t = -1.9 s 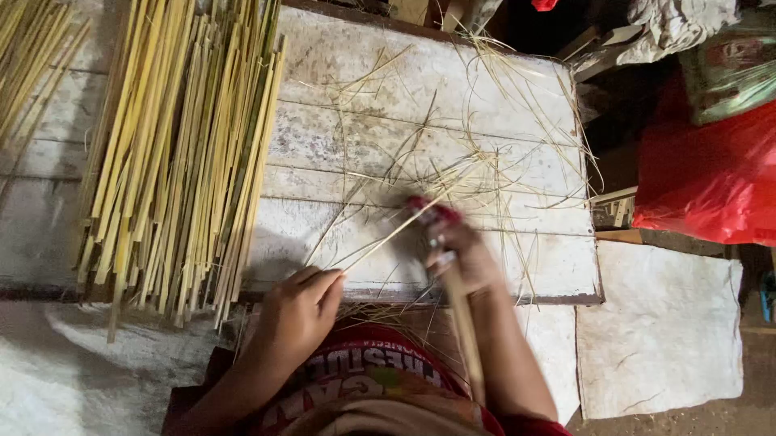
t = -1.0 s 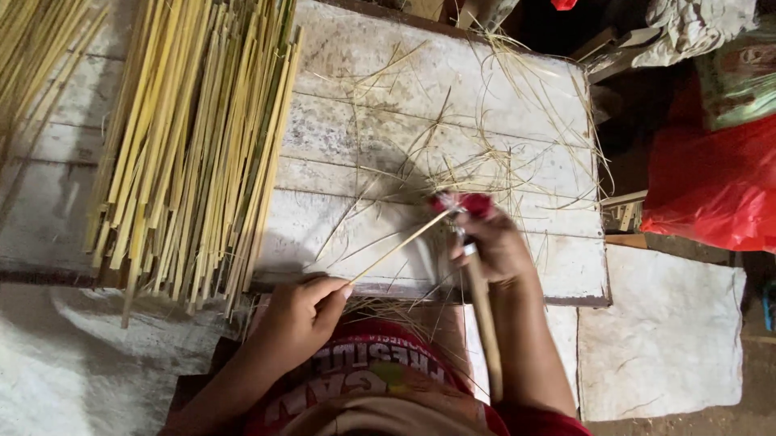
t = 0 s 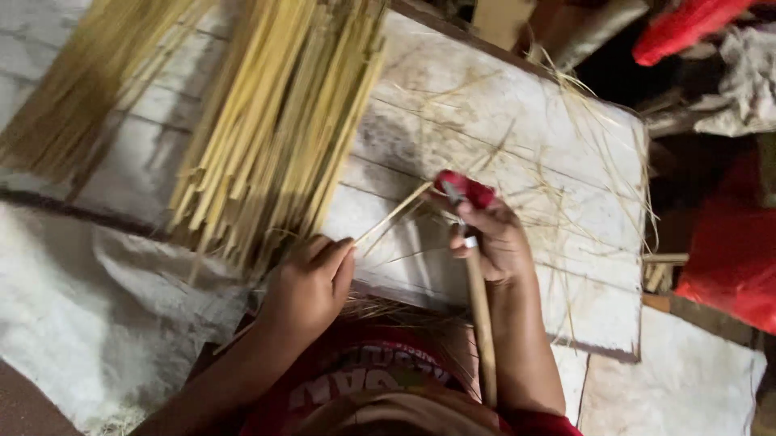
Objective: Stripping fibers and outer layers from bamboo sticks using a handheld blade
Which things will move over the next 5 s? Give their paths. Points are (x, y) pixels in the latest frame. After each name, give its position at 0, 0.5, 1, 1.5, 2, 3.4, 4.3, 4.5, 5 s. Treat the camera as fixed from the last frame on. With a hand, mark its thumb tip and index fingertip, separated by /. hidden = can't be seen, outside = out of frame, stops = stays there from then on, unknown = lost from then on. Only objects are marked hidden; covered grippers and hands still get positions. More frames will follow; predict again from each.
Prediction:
long wooden-handled knife: (478, 288) (463, 279) (432, 229) (338, 206) (407, 265) (480, 307) (492, 332) (503, 339) (482, 342)
thin bamboo stick: (333, 260) (315, 275) (261, 194) (106, 82) hidden hidden hidden hidden hidden
left hand: (355, 252)/(356, 244) (327, 275)/(331, 267) (246, 221)/(253, 207) (134, 99)/(122, 92) (145, 26)/outside (338, 179)/(335, 175) (339, 204)/(333, 194) (426, 248)/(429, 201) (473, 263)/(464, 253)
right hand: (457, 205)/(446, 184) (443, 202)/(427, 180) (406, 123)/(389, 97) (259, 110)/(256, 102) (369, 199)/(354, 183) (468, 243)/(460, 217) (482, 274)/(474, 250) (500, 271)/(478, 257) (471, 290)/(449, 268)

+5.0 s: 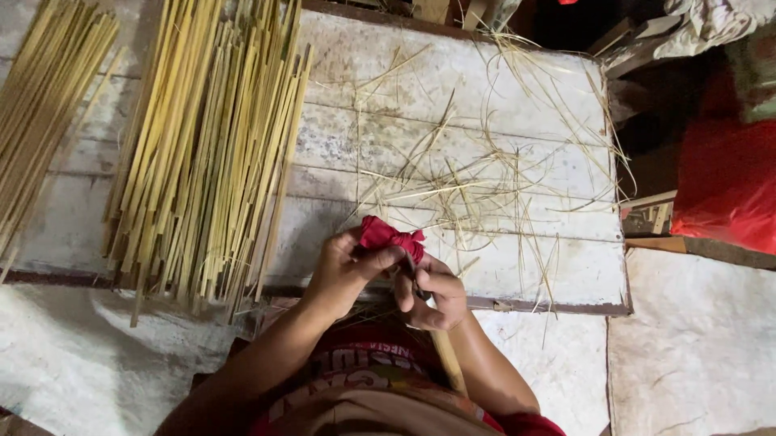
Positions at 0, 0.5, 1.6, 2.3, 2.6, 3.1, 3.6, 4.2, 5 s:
long wooden-handled knife: (436, 329) (434, 330) (427, 327) (442, 324) (448, 321) (460, 309) (455, 316) (543, 283) (509, 296)
thin bamboo stick: hidden hidden hidden hidden hidden hidden (413, 236) (405, 259) (384, 254)
left hand: (407, 251)/(398, 243) (411, 251)/(402, 253) (401, 245)/(398, 250) (400, 260)/(385, 227) (265, 201)/(259, 193) (275, 226)/(284, 208) (366, 275)/(366, 264) (343, 297)/(344, 293) (358, 281)/(356, 273)
right hand: (419, 278)/(392, 261) (419, 273)/(393, 269) (400, 292)/(387, 271) (424, 273)/(408, 240) (427, 267)/(414, 242) (441, 235)/(421, 228) (431, 242)/(419, 244) (536, 192)/(531, 177) (488, 210)/(482, 201)

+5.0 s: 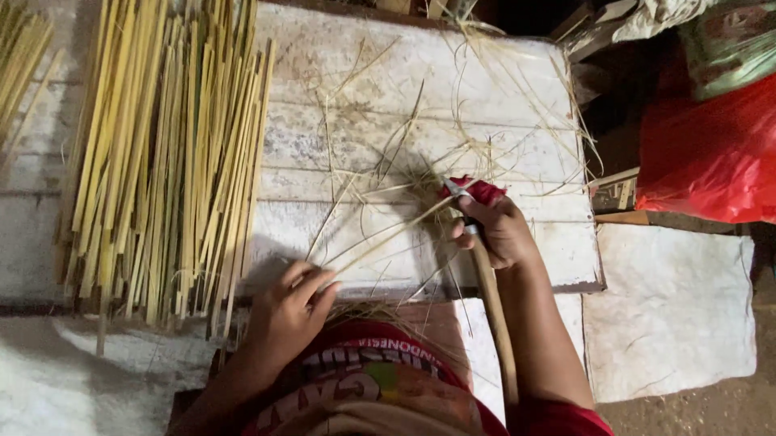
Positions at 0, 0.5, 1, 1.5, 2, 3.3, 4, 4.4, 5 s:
long wooden-handled knife: (489, 287) (534, 264) (520, 252) (500, 269) (460, 283) (512, 264) (471, 284) (503, 271) (481, 283)
thin bamboo stick: (361, 256) (374, 228) (386, 245) (387, 247) (381, 240) (388, 246) (379, 241) (376, 249) (374, 247)
left hand: (336, 285)/(333, 277) (321, 275)/(325, 268) (332, 295)/(340, 286) (338, 288)/(342, 291) (338, 281)/(346, 268) (332, 294)/(339, 293) (334, 280)/(339, 268) (325, 289)/(327, 282) (324, 286)/(329, 274)
right hand: (462, 203)/(456, 194) (536, 172)/(530, 150) (510, 166)/(501, 145) (477, 186)/(466, 171) (424, 211)/(408, 197) (493, 178)/(475, 164) (447, 208)/(442, 178) (488, 187)/(471, 171) (458, 210)/(446, 177)

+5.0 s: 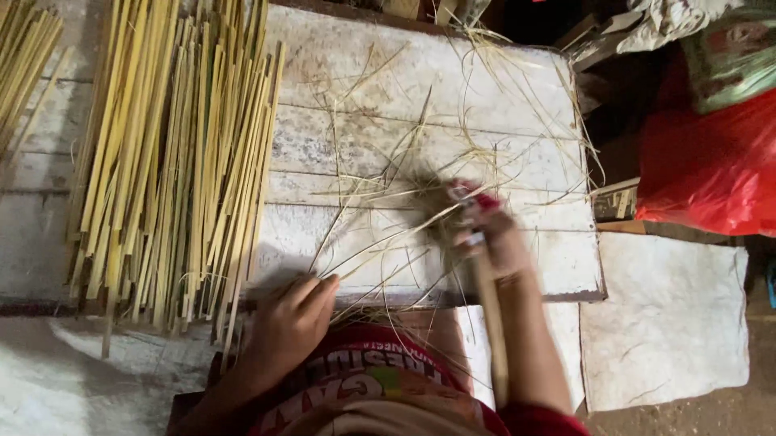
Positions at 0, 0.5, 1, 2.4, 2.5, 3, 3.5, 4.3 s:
long wooden-handled knife: (487, 291) (489, 293) (426, 320) (478, 299) (475, 300) (499, 305) (510, 279) (476, 294)
thin bamboo stick: (382, 253) (376, 253) (341, 294) (259, 188) (360, 219) (390, 237) (369, 254) (384, 242)
left hand: (332, 290)/(337, 279) (320, 303)/(324, 286) (354, 288)/(357, 285) (342, 187)/(356, 177) (360, 221)/(371, 212) (388, 243)/(389, 248) (371, 261)/(374, 259) (385, 248)/(388, 248)
right hand: (465, 218)/(454, 185) (468, 214)/(476, 220) (390, 270)/(371, 239) (507, 203)/(442, 199) (466, 211)/(450, 203) (490, 218)/(472, 203) (499, 187)/(490, 172) (443, 211)/(430, 210)

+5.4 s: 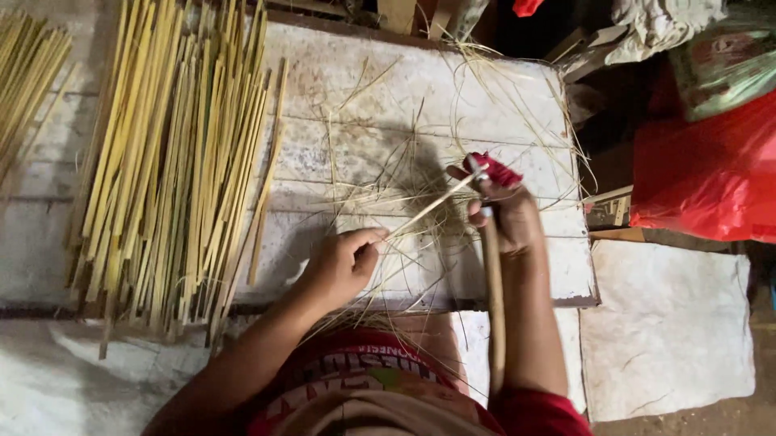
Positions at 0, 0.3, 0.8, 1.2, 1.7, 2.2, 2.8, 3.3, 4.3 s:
long wooden-handled knife: (493, 272) (486, 278) (485, 274) (477, 295) (445, 311) (432, 310) (466, 284) (464, 264) (437, 293)
thin bamboo stick: (378, 245) (371, 254) (377, 247) (388, 248) (384, 247) (371, 251) (351, 247) (335, 247) (328, 261)
left hand: (374, 250)/(386, 246) (362, 264)/(377, 252) (370, 251)/(381, 246) (387, 254)/(400, 248) (381, 248)/(390, 243) (373, 257)/(375, 253) (347, 256)/(348, 251) (332, 257)/(331, 254) (340, 258)/(342, 256)
right hand: (483, 180)/(470, 157) (463, 200)/(454, 181) (461, 192)/(450, 172) (453, 205)/(444, 192) (406, 243)/(394, 224) (397, 253)/(387, 225) (438, 209)/(426, 183) (434, 181)/(424, 161) (404, 220)/(392, 203)

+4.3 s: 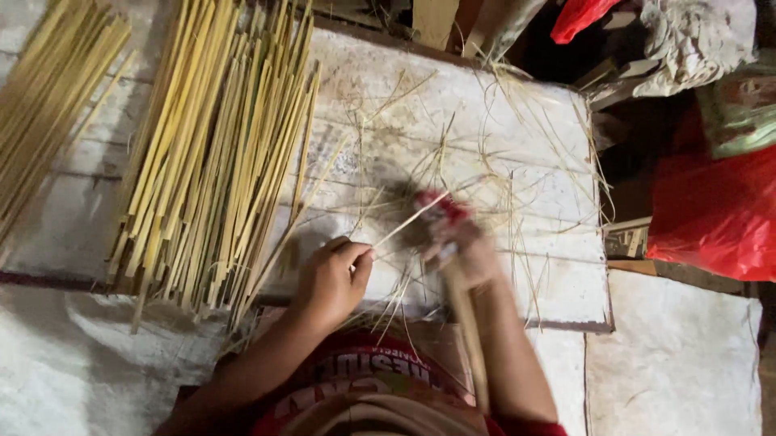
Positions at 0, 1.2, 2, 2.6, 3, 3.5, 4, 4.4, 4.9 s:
long wooden-handled knife: (461, 299) (499, 312) (459, 316) (435, 315) (466, 306) (474, 295) (469, 297) (472, 285) (429, 278)
thin bamboo stick: (358, 257) (365, 183) (418, 235) (393, 234) (387, 236) (385, 238) (354, 268) (330, 278) (36, 139)
left hand: (370, 256)/(371, 254) (362, 189)/(360, 183) (376, 268)/(378, 265) (353, 268)/(357, 265) (346, 271)/(349, 266) (325, 284)/(331, 275) (355, 274)/(361, 270) (329, 284)/(334, 279) (44, 139)/(63, 129)
right hand: (435, 225)/(424, 208) (533, 216)/(483, 198) (431, 240)/(427, 241) (391, 239)/(388, 233) (444, 224)/(441, 223) (441, 209)/(432, 199) (445, 209)/(442, 203) (461, 196)/(453, 186) (402, 199)/(385, 188)

